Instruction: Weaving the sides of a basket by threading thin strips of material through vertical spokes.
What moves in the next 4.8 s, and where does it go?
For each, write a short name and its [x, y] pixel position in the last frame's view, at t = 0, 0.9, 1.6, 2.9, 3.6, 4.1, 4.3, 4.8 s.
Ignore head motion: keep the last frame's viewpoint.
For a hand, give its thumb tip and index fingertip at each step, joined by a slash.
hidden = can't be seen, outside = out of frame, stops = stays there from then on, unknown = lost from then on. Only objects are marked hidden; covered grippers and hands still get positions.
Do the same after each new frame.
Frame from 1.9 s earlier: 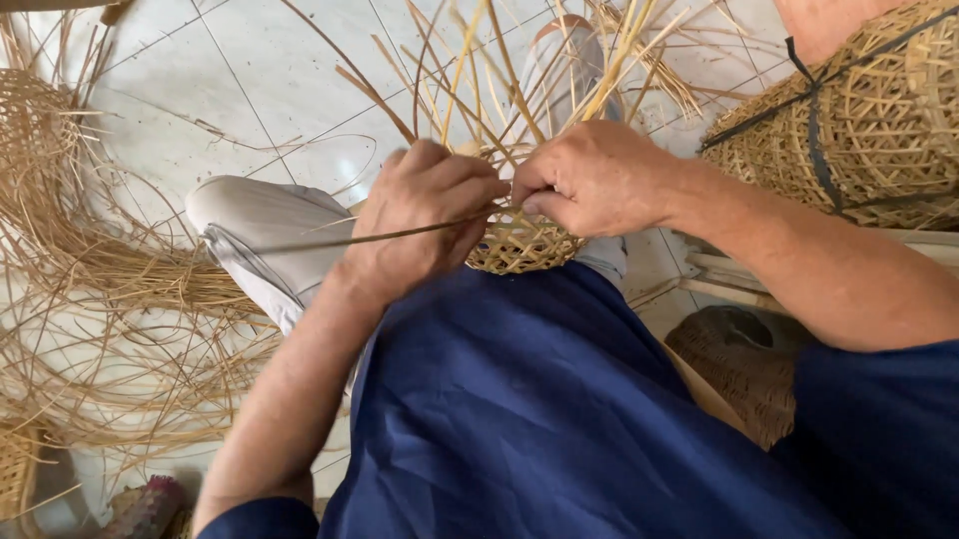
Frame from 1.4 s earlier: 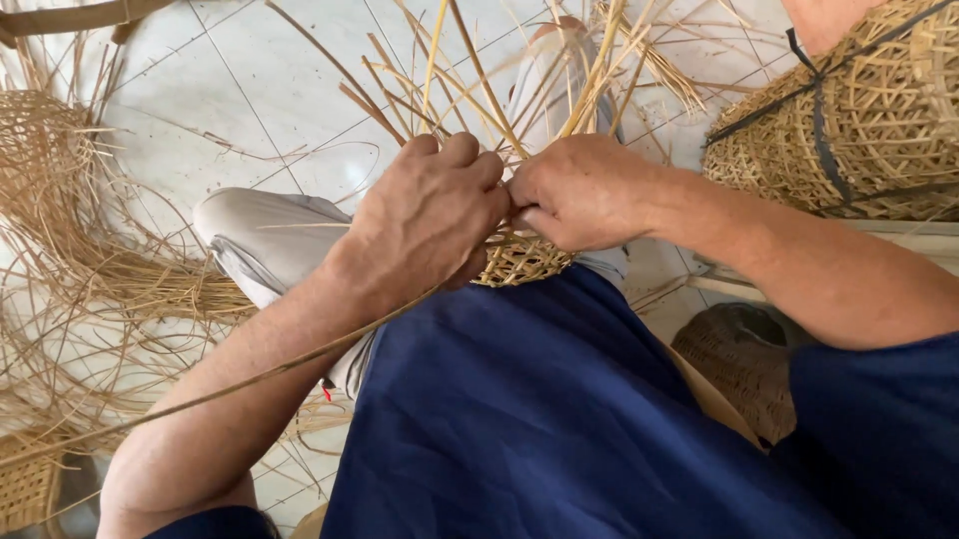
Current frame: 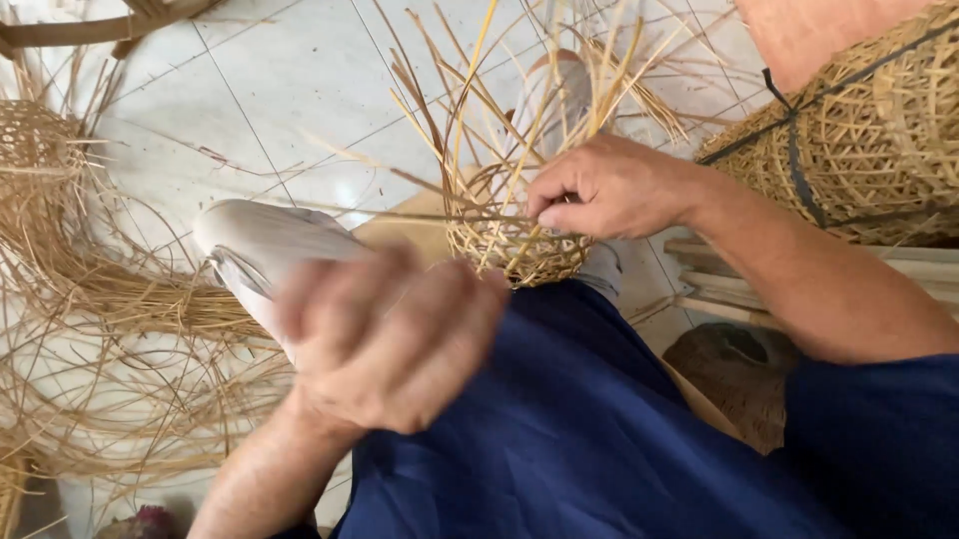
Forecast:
small unfinished woven basket: [517, 240] [530, 247] [538, 250] [544, 248] [544, 253] [553, 243] [551, 247] [542, 256]
long thin weaving strip: [397, 214] hidden [353, 256] [343, 234] stops
left hand: [490, 281]/[499, 272] [510, 219]/[499, 219] [527, 246]/[522, 225] [533, 252]/[532, 225] [530, 244]/[527, 233] [526, 242]/[527, 229] [532, 239]/[525, 237] [531, 240]/[523, 229]
right hand: [553, 218]/[554, 232] [549, 206]/[568, 223] [562, 220]/[565, 242] [565, 231]/[572, 242] [557, 252]/[567, 227] [574, 185]/[550, 173] [535, 186]/[529, 180] [533, 202]/[522, 200]

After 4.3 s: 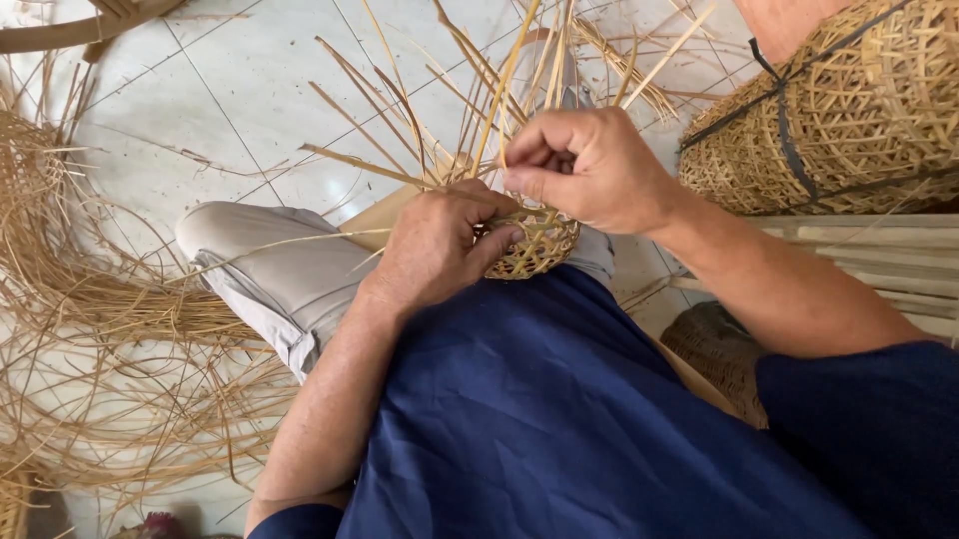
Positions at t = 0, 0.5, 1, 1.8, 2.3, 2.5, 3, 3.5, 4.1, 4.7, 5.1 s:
small unfinished woven basket: [533, 240] [525, 249] [533, 230] [526, 231] [523, 222] [521, 243] stops
long thin weaving strip: [322, 237] [324, 241] [320, 240] [309, 247] [306, 246] [310, 237] [314, 239] [319, 237] [315, 236] [302, 237] [314, 233]
left hand: [514, 232]/[507, 230] [513, 234]/[505, 222] [508, 236]/[510, 217] [497, 235]/[504, 209] [498, 235]/[502, 207] [498, 240]/[495, 216] [509, 238]/[505, 225] [508, 238]/[503, 228] [505, 236]/[495, 227] [503, 238]/[497, 221] [503, 241]/[487, 221]
right hand: [514, 178]/[508, 172] [513, 194]/[501, 193] [505, 162]/[490, 157] [527, 161]/[557, 172] [585, 142]/[600, 138] [524, 175]/[549, 195] [535, 197]/[540, 215] [538, 205]/[534, 212] [534, 203]/[516, 195] [528, 205]/[520, 204] [532, 205]/[532, 213]

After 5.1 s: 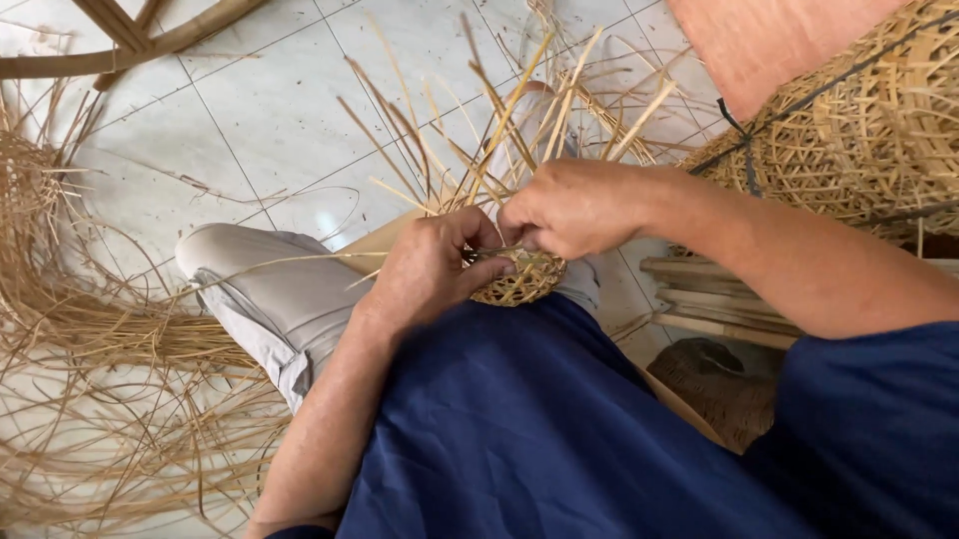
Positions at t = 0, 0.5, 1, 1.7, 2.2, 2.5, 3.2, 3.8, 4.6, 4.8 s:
small unfinished woven basket: [524, 271] [512, 275] [512, 264] [513, 267] [516, 274] [513, 275] [504, 263] [491, 266] [505, 263] [513, 269]
long thin weaving strip: [330, 256] [312, 258] [408, 226] [357, 174] [491, 242] [334, 185] [458, 252] [445, 267] [344, 242] [355, 243]
left hand: [506, 271]/[492, 252] [489, 265]/[487, 251] [475, 266]/[465, 261] [467, 236]/[452, 237] [500, 248]/[498, 242] [475, 249]/[466, 245] [453, 267]/[402, 272] [425, 192]/[385, 235] [469, 288]/[467, 247] [490, 259]/[495, 211]
right hand: [533, 240]/[532, 247] [517, 252]/[537, 265] [521, 245]/[529, 259] [520, 246]/[524, 261] [521, 250]/[523, 262] [518, 255]/[522, 268] [519, 253]/[534, 266] [527, 266]/[531, 280] [528, 258]/[543, 272] [525, 260]/[541, 274]

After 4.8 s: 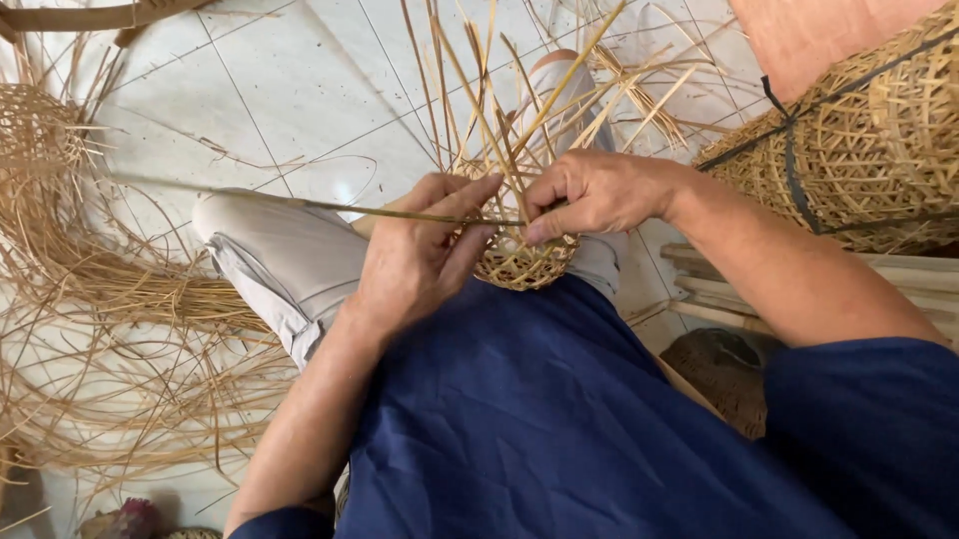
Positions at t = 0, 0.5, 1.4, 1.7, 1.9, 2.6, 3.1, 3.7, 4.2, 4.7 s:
small unfinished woven basket: [518, 243] [522, 254] [498, 233] [494, 231] [493, 232] [505, 236] [519, 250] stops
long thin weaving strip: [360, 210] [373, 242] [360, 273] [365, 240] [351, 238] [387, 234] [397, 258] [386, 251] [393, 325] [376, 257]
left hand: [494, 230]/[501, 180] [496, 222]/[498, 204] [346, 197]/[227, 198] [314, 212]/[328, 190] [429, 244]/[434, 198] [475, 222]/[481, 212] [500, 223]/[499, 222] [498, 247]/[470, 254] [499, 218]/[491, 234] [499, 238]/[486, 248]
right hand: [533, 234]/[549, 250] [531, 239]/[551, 253] [530, 251]/[567, 248] [521, 244]/[546, 249] [520, 237]/[545, 242] [522, 243]/[529, 249] [527, 237]/[540, 245] [523, 252]/[546, 254] [530, 252]/[556, 257] [522, 244]/[529, 248]

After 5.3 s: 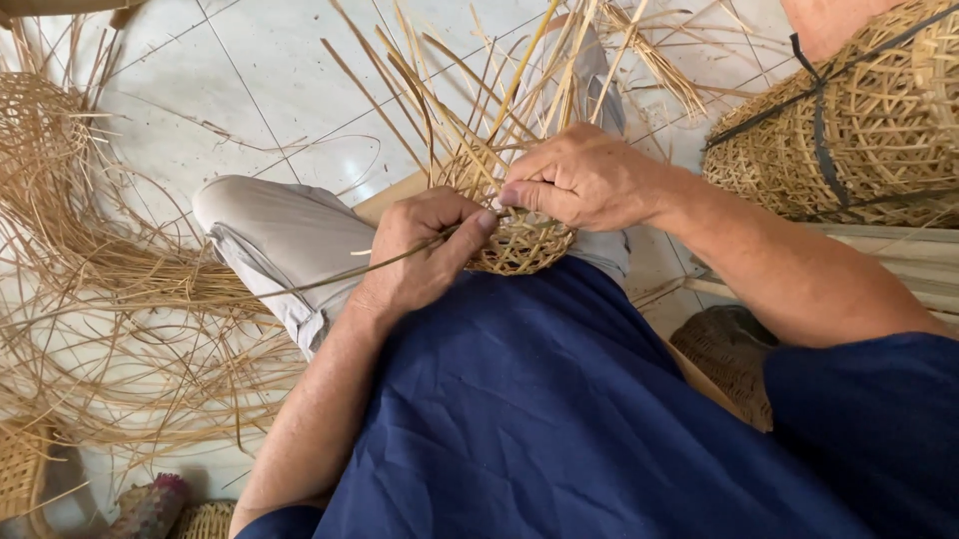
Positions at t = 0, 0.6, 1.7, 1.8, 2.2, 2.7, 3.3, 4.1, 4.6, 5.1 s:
small unfinished woven basket: [521, 237] [520, 219] [527, 232] [528, 233] [529, 242] [530, 240] [531, 238] [515, 237] [500, 214] [506, 219]
long thin weaving strip: [367, 268] [358, 281] [382, 282] [383, 275] [381, 233] [393, 270] [393, 271] [374, 245] [368, 213] [472, 220]
left hand: [487, 217]/[485, 239] [487, 222]/[480, 237] [514, 211]/[503, 225] [515, 212]/[502, 229] [513, 224]/[510, 235] [511, 219]/[507, 234] [506, 223]/[505, 236] [498, 208]/[495, 229] [431, 281]/[418, 291] [455, 85]/[465, 64]
right hand: [503, 188]/[522, 215] [585, 117]/[574, 59] [555, 229]/[514, 172] [558, 236]/[524, 184] [553, 227]/[537, 201] [554, 202]/[537, 204] [543, 196]/[495, 157] [531, 213]/[521, 207] [530, 191]/[548, 213] [523, 226]/[538, 225]

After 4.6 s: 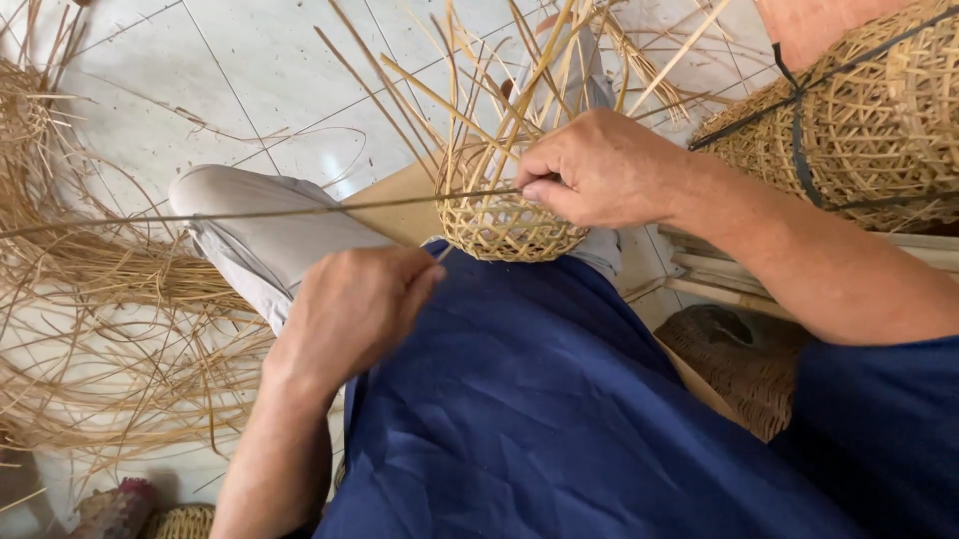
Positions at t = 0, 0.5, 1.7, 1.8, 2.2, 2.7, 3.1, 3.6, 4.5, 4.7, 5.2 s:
small unfinished woven basket: [502, 210] [508, 215] [519, 230] [519, 229] [515, 230] [513, 230] [523, 226] [519, 219] stops
long thin weaving strip: [367, 205] [474, 215] [334, 246] [334, 245] [327, 242] [324, 204] [338, 255] [340, 254] [332, 258] stops
left hand: [433, 276]/[418, 287] [471, 76]/[485, 54] [483, 207]/[471, 212] [488, 206]/[471, 213] [492, 210]/[499, 210] [486, 208]/[496, 208] [498, 204]/[509, 196] [502, 215]/[506, 185] [490, 216]/[507, 187] [491, 218]/[510, 193] [486, 216]/[503, 196]
right hand: [533, 188]/[550, 210] [526, 222]/[540, 222] [524, 203]/[540, 214] [527, 203]/[543, 214] [525, 209]/[536, 210] [523, 209]/[542, 216] [525, 204]/[542, 213] [532, 226]/[532, 200] [517, 150]/[523, 155] [489, 136]/[492, 140] [491, 170]/[486, 176]

